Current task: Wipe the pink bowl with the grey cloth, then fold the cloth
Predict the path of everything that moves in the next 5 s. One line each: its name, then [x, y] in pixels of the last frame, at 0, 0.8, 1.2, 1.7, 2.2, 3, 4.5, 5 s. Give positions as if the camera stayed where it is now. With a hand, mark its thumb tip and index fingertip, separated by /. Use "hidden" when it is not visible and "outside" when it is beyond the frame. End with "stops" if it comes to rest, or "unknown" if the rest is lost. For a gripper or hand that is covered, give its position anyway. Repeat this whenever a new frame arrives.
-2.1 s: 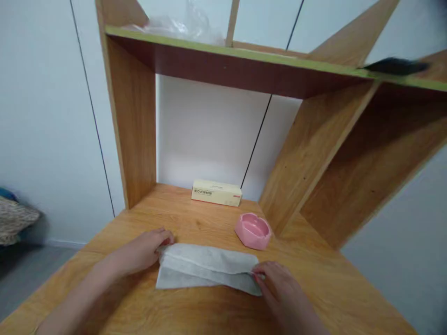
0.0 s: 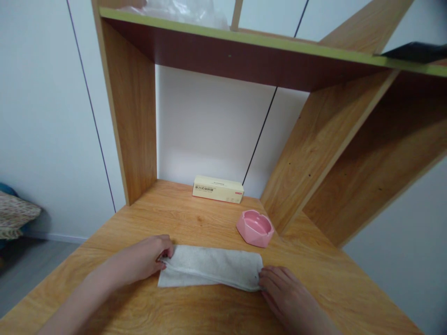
grey cloth: [210, 266] [231, 242] [232, 245] [230, 278] [221, 303] [238, 299] [184, 295] [185, 297]
left hand: [160, 265]/[169, 264] [174, 211]/[177, 206] [173, 210]/[179, 208] [166, 266]/[169, 277] [158, 300]/[168, 306] [214, 303]/[228, 296] [182, 256]/[192, 261] [181, 259]/[185, 268]
right hand: [268, 285]/[258, 287] [298, 239]/[297, 238] [302, 233]/[302, 232] [301, 294]/[302, 301] unknown

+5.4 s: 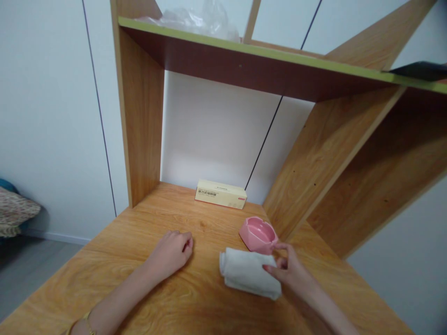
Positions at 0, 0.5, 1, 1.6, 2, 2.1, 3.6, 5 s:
grey cloth: [250, 273] [274, 267] [268, 267] stops
left hand: [187, 247]/[189, 253] [192, 261]/[207, 254] [192, 257]/[208, 239] [195, 270]/[215, 245] stops
right hand: [264, 264]/[271, 249] [240, 254]/[233, 239] [210, 272]/[208, 245] [207, 278]/[205, 249] [208, 278]/[205, 249] [208, 278]/[205, 249] [205, 279]/[201, 248] unknown

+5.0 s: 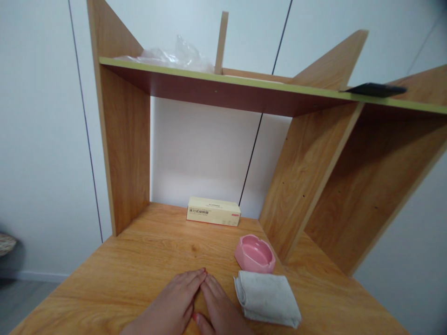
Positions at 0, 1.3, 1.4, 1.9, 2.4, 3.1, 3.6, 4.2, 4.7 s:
pink bowl: [255, 255] [255, 255] [255, 255] [255, 255] [255, 255] [255, 255] [249, 253] [225, 242] [165, 240]
left hand: [183, 309]/[206, 277] [184, 309]/[206, 277] [184, 309]/[206, 278] [185, 309]/[207, 278] [185, 309]/[207, 277] [186, 299]/[208, 278] [191, 297]/[215, 276] outside/[237, 326] [206, 331]/outside

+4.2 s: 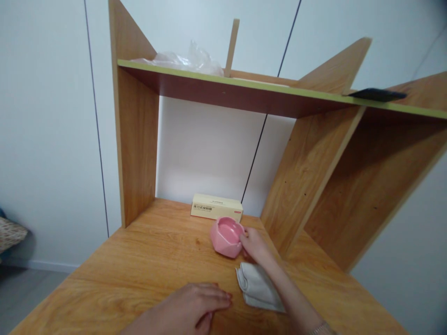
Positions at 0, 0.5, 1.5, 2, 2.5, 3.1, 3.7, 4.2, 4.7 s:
grey cloth: [261, 287] [261, 287] [252, 277] [167, 260] [165, 266] stops
pink bowl: [228, 237] [171, 234] stops
left hand: [210, 319]/[240, 312] [210, 316]/[209, 328] outside unknown
right hand: [242, 236]/[237, 239] [185, 230]/[183, 230] [257, 289]/[243, 285] [156, 267]/[153, 263] [222, 264]/[215, 258] [227, 281]/[220, 260] stops

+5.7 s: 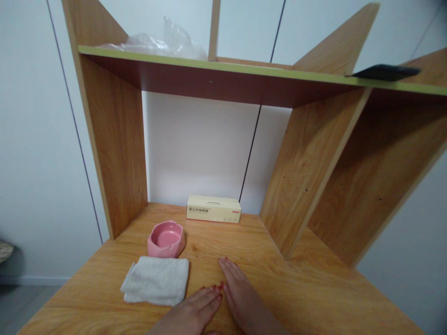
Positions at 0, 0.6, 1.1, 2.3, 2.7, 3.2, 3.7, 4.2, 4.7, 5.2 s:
grey cloth: [156, 280] [156, 280] [156, 280] [156, 280] [156, 280] [156, 280] [156, 280] [156, 280] [156, 280] [146, 277]
left hand: outside/[224, 297] outside/[224, 298] outside/[224, 298] outside/[224, 298] outside/[224, 297] outside/[224, 297] outside/[225, 298] outside/[225, 298] [206, 322]/[229, 319] [179, 276]/[181, 294]
right hand: [229, 287]/[219, 265] [230, 288]/[220, 265] [228, 286]/[218, 265] [229, 286]/[219, 265] [229, 288]/[219, 265] [228, 286]/[219, 265] [228, 286]/[219, 265] [229, 286]/[219, 264] [225, 282]/[217, 262] [175, 296]/[172, 287]

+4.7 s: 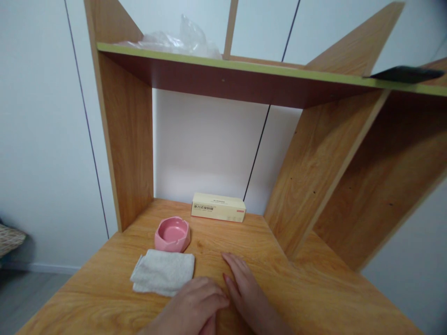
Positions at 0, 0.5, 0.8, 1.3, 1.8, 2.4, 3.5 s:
grey cloth: [163, 272] [154, 268] [190, 269] [251, 264] [241, 256] [243, 261] [233, 281]
pink bowl: [172, 234] [172, 234] [172, 234] [174, 235] [175, 237] [188, 248] [208, 278]
left hand: [212, 315]/[234, 314] [187, 270]/[189, 287] [166, 242]/[170, 249] [163, 229]/[158, 221] [166, 238]/[167, 225] [179, 242]/[181, 230] [207, 297]/[225, 258]
right hand: [229, 279]/[221, 259] [181, 289]/[178, 280] [212, 270]/[207, 266] [263, 271]/[258, 262] [247, 245]/[246, 247] [248, 252]/[250, 256] [220, 268]/[230, 241]

